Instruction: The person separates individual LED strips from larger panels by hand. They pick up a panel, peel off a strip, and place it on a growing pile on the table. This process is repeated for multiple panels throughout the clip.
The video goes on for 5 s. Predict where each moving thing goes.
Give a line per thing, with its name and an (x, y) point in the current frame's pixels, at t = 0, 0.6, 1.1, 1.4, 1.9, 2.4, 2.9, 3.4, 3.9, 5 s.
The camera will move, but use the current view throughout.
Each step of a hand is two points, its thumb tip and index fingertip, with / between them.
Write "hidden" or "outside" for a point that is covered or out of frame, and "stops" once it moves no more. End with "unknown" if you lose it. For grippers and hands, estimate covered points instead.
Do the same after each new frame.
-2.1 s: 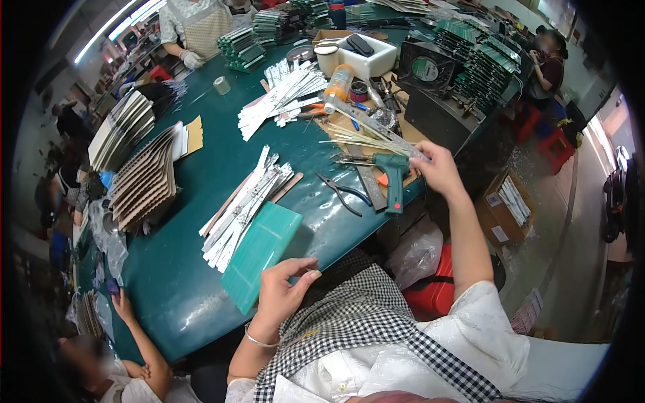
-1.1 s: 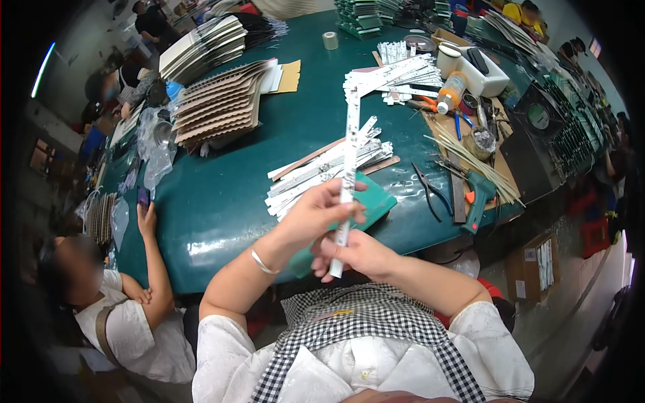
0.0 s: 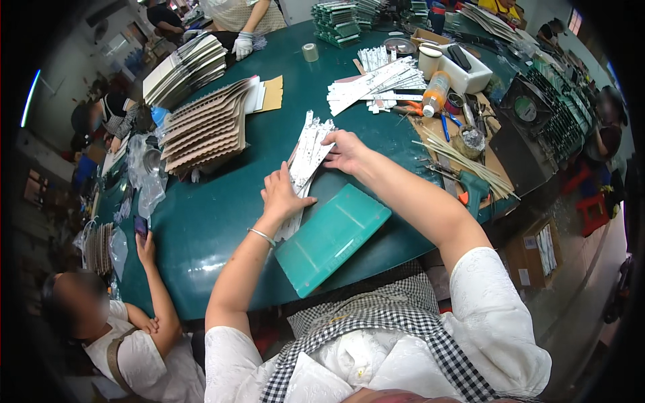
bundle of white and copper LED strips: (303, 169) (274, 170) (281, 157) (269, 121) (260, 152) (265, 148) (240, 149) (329, 93) (354, 84) (350, 98)
left hand: (312, 203)/(282, 163) (280, 184)/(259, 160) (290, 180)/(262, 151) (284, 156)/(250, 138) (289, 179)/(247, 163) (294, 181)/(259, 159) (274, 156)/(268, 144) (351, 109)/(354, 108) (346, 109)/(339, 102) (338, 120)/(330, 111)
right hand: (323, 140)/(321, 138) (281, 155)/(285, 152) (275, 163)/(273, 155) (261, 150)/(267, 127) (254, 191)/(258, 159) (260, 189)/(260, 158) (277, 191)/(283, 149) (341, 147)/(342, 139) (361, 118)/(372, 115) (362, 150)/(370, 129)

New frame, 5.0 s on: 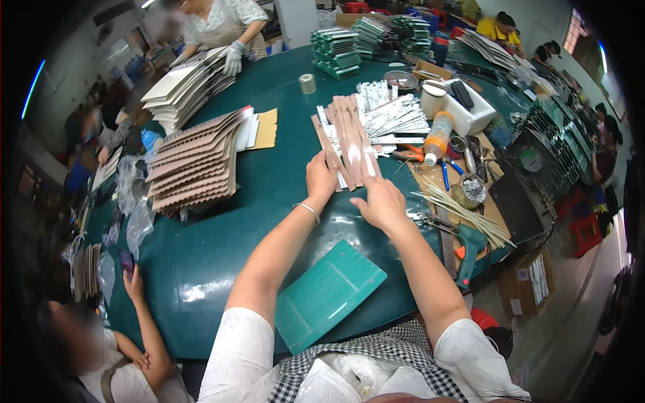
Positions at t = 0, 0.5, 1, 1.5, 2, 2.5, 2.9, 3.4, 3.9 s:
white LED panel with copper back: hidden hidden hidden hidden (203, 119) (200, 120) (201, 99) (167, 62) (179, 227)
white LED panel with copper back: hidden hidden hidden hidden (203, 120) (201, 121) (202, 101) (164, 67) (168, 258)
left hand: (332, 162)/(324, 152) (342, 168)/(330, 156) (328, 169)/(320, 154) (225, 123)/(207, 117) (221, 114)/(219, 114) (216, 114)/(213, 116) (197, 101)/(198, 99) (129, 88)/(139, 75) (104, 242)/(108, 215)
right hand: (357, 202)/(366, 179) (369, 245)/(370, 233) (368, 241)/(368, 234) (371, 241)/(370, 235) (371, 244)/(372, 238) (372, 244)/(372, 238) (372, 247)/(371, 238) (370, 242)/(370, 234) (250, 218)/(249, 173)

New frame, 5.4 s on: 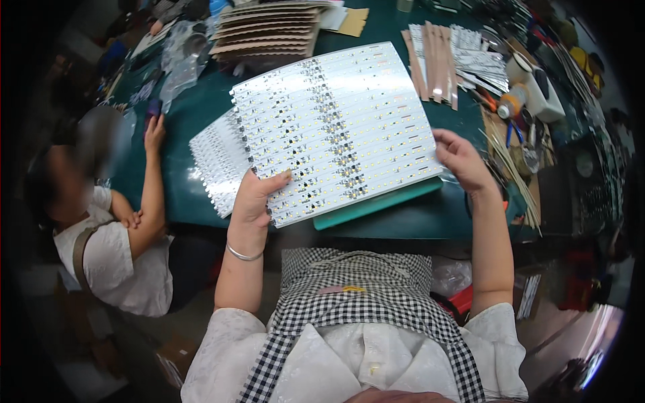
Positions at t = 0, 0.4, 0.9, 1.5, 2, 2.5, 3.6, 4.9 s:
white LED panel with copper back: (338, 133) (356, 144) (350, 135) (347, 126) (352, 147) (392, 252) (396, 103) (403, 114)
left hand: (292, 177)/(289, 146) (308, 176)/(308, 151) (313, 203)/(302, 165) (310, 206)/(296, 180) (304, 217)/(301, 204) (314, 229)/(310, 224) (329, 197)/(321, 167) (262, 163)/(259, 131)
right hand: (434, 146)/(425, 135) (436, 166)/(427, 159) (436, 173)/(434, 154) (436, 181)/(435, 156) (440, 183)/(439, 167) (436, 198)/(441, 187) (483, 183)/(480, 181) (510, 123)/(509, 116)

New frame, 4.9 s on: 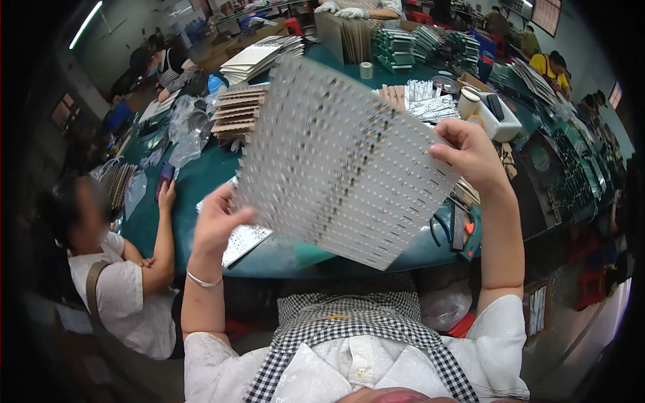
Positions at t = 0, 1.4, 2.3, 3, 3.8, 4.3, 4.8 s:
white LED panel with copper back: (345, 166) (322, 184) (323, 187) (369, 297) (308, 151) (302, 174) (317, 185)
thin pale panel edge strip: hidden hidden hidden hidden (457, 214) (458, 180) hidden
left hand: (254, 213)/(252, 191) (296, 244)/(287, 225) (298, 249)/(293, 237) (305, 272)/(308, 264) (294, 234)/(288, 218) (283, 248)/(272, 229) (296, 251)/(286, 232)
right hand: (429, 150)/(429, 144) (387, 195)/(384, 170) (397, 218)/(395, 192) (401, 232)/(401, 217) (451, 211)/(447, 213) (451, 171)/(454, 158) (398, 215)/(402, 209)

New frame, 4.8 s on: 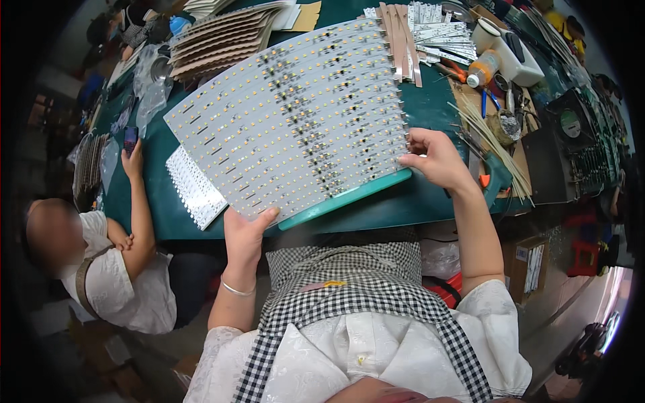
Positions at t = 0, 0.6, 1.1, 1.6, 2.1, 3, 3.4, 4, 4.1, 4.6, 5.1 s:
white LED panel with copper back: (297, 123) (307, 125) (305, 124) (321, 164) (367, 249) (276, 106) (308, 128) (312, 137) (321, 151) (364, 242) (354, 235)
white LED strip: hidden hidden hidden hidden hidden (396, 115) (357, 117) stops
left hand: (277, 211)/(263, 186) (285, 207)/(273, 185) (280, 206)/(267, 178) (283, 216)/(274, 204) (294, 231)/(294, 215) (259, 194)/(244, 170) (269, 197)/(252, 168) (281, 209)/(262, 188) (281, 214)/(266, 197) (286, 225)/(282, 219) (277, 212)/(279, 199)
right hand: (402, 159)/(408, 152) (410, 160)/(414, 152) (402, 158)/(396, 124) (403, 164)/(412, 142) (408, 166)/(408, 146) (412, 111)/(406, 102) (398, 152)/(399, 138) (406, 159)/(406, 138) (407, 163)/(407, 140) (407, 168)/(414, 157) (407, 167)/(409, 154)

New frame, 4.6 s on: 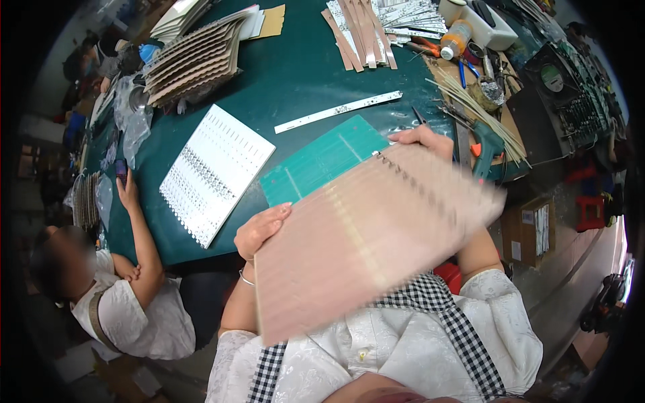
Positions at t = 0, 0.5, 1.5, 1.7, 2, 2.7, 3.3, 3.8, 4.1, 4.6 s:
white LED panel with copper back: (368, 232) (357, 226) (219, 158) stops
pair of white LED strips: hidden hidden (324, 186) (325, 186) (329, 184) (341, 178) (327, 188) (332, 188) (331, 187) (318, 195)
left hand: (287, 227)/(283, 222) (276, 216)/(276, 203) (222, 199)/(224, 193) (220, 215)/(228, 212) (255, 217)/(250, 205) (304, 205)/(297, 199) (306, 203)/(305, 194) (309, 212)/(312, 194) (308, 213)/(309, 194) (280, 230)/(274, 204)
right hand: (399, 151)/(404, 139) (399, 150)/(398, 136) (391, 149)/(389, 141) (391, 148)/(390, 141) (390, 150)/(391, 142) (394, 150)/(393, 145) (359, 171)/(355, 170) (363, 177)/(353, 171) (361, 177)/(353, 172) (355, 176)/(356, 173)

